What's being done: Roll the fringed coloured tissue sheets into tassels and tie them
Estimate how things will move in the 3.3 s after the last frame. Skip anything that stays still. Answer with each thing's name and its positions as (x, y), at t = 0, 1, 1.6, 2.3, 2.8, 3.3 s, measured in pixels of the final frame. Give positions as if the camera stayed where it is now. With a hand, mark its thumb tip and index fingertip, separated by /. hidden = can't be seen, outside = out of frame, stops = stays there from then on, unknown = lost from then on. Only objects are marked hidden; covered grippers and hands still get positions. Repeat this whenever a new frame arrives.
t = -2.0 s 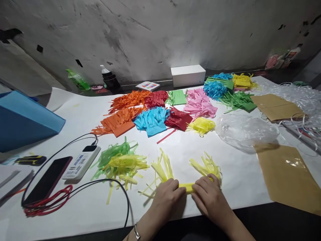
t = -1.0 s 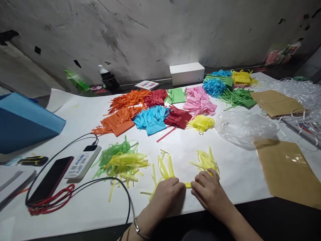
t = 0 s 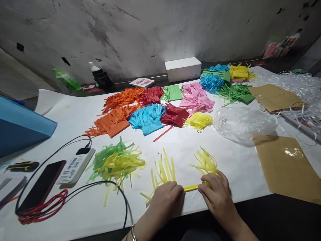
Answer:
yellow tissue tassel: (190, 187) (190, 185) (198, 203) (197, 203) (201, 209) (199, 210)
left hand: (179, 190)/(180, 195) (181, 189)/(185, 191) (201, 204)/(194, 208) (196, 200)/(199, 204) (191, 188)/(189, 182) (189, 188)/(194, 186)
right hand: (203, 185)/(199, 189) (195, 188)/(193, 188) (207, 202)/(197, 202) (205, 204)/(195, 193) (210, 196)/(205, 206) (205, 199)/(201, 210)

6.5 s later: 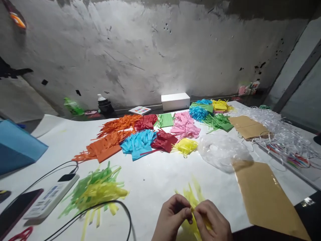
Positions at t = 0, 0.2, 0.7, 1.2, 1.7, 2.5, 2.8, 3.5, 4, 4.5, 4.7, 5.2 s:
yellow tissue tassel: (192, 211) (183, 221) (178, 226) (180, 231) (180, 233) (177, 235) (175, 222) (98, 214) (93, 200) stops
yellow fringed tissue stack: (186, 146) (186, 146) (186, 146) (186, 146) (186, 146) (186, 146) (186, 146) (186, 146) (181, 145) (209, 120) (208, 126) (210, 127)
left hand: (192, 210)/(188, 208) (180, 215)/(176, 213) (170, 225)/(169, 227) (170, 237)/(173, 239) (170, 235)/(174, 239) (168, 228)/(170, 226) outside/(168, 233) (92, 176)/(91, 169) (170, 185)/(174, 179) (179, 162)/(180, 160) (188, 144)/(193, 141) (184, 124)/(188, 126)

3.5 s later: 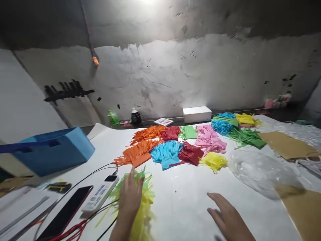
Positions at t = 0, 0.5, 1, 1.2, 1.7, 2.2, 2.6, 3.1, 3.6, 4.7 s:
yellow tissue tassel: (142, 214) (139, 199) stops
yellow fringed tissue stack: (214, 161) (209, 158) (237, 133) (236, 139) (240, 140) stops
pink fringed tissue stack: (211, 142) (211, 142) (211, 142) (211, 142) (220, 142) (220, 219) outside outside outside (220, 239)
left hand: (142, 176)/(137, 170) (205, 199)/(208, 193) (210, 175)/(211, 174) (218, 157)/(223, 154) (216, 136)/(218, 138) (211, 205)/(213, 198) outside/(216, 233) (217, 236)/(212, 228) outside/(214, 230) outside/(217, 239)
right hand: (211, 211)/(207, 198) (209, 153)/(212, 149) (236, 136)/(237, 133) (230, 142)/(230, 139) (255, 159)/(247, 157) (225, 195)/(220, 186) (224, 240)/(212, 227) outside/(211, 233) outside outside

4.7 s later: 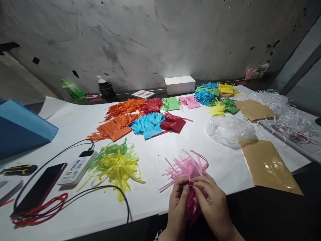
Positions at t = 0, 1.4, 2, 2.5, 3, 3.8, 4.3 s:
pink fringed tissue stack: (192, 181) (190, 186) (160, 142) (193, 98) (198, 120) stops
single pink fringed tissue sheet: hidden hidden (225, 164) (216, 154) (210, 157) (198, 163) (199, 167)
left hand: (188, 186)/(188, 181) (187, 183)/(196, 180) (142, 130)/(141, 131) (191, 89)/(189, 88) (215, 143)/(215, 140) (186, 150)/(196, 162) (195, 143)/(191, 150)
right hand: (198, 185)/(191, 187) (200, 175)/(193, 176) (253, 165)/(248, 165) (248, 141)/(250, 137) unknown

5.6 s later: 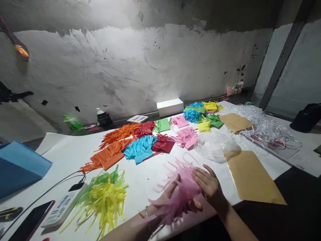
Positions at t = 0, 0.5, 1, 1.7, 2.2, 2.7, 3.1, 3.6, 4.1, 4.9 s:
single pink fringed tissue sheet: (183, 189) (185, 188) (183, 188) (196, 177) (165, 199) (167, 197) (164, 200) (162, 199) (163, 197) (167, 202)
right hand: (202, 181)/(190, 175) (203, 184)/(192, 178) (203, 180)/(192, 175) (220, 180)/(205, 172) (178, 204)/(170, 197) (221, 184)/(215, 173) (165, 205)/(166, 190) (177, 201)/(175, 188) (176, 210)/(171, 211) (176, 193)/(177, 199)

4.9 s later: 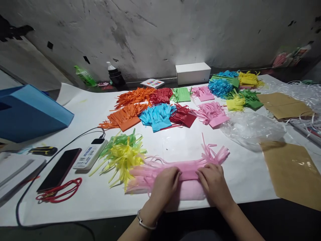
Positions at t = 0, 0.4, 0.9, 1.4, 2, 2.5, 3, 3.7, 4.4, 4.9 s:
left hand: (177, 173)/(179, 177) (176, 165)/(176, 169) (182, 175)/(185, 169) (172, 173)/(175, 177) (173, 170)/(171, 174) (179, 177)/(179, 180) (173, 173)/(174, 175) (179, 176)/(179, 179) (178, 175)/(180, 178) (188, 182)/(190, 183)
right hand: (199, 170)/(198, 176) (199, 163)/(196, 160) (194, 173)/(190, 174) (196, 170)/(195, 174) (187, 168)/(188, 171) (191, 172)/(191, 178) (195, 164)/(195, 167) (188, 173)/(188, 179) (195, 171)/(193, 175) (193, 162)/(190, 167)

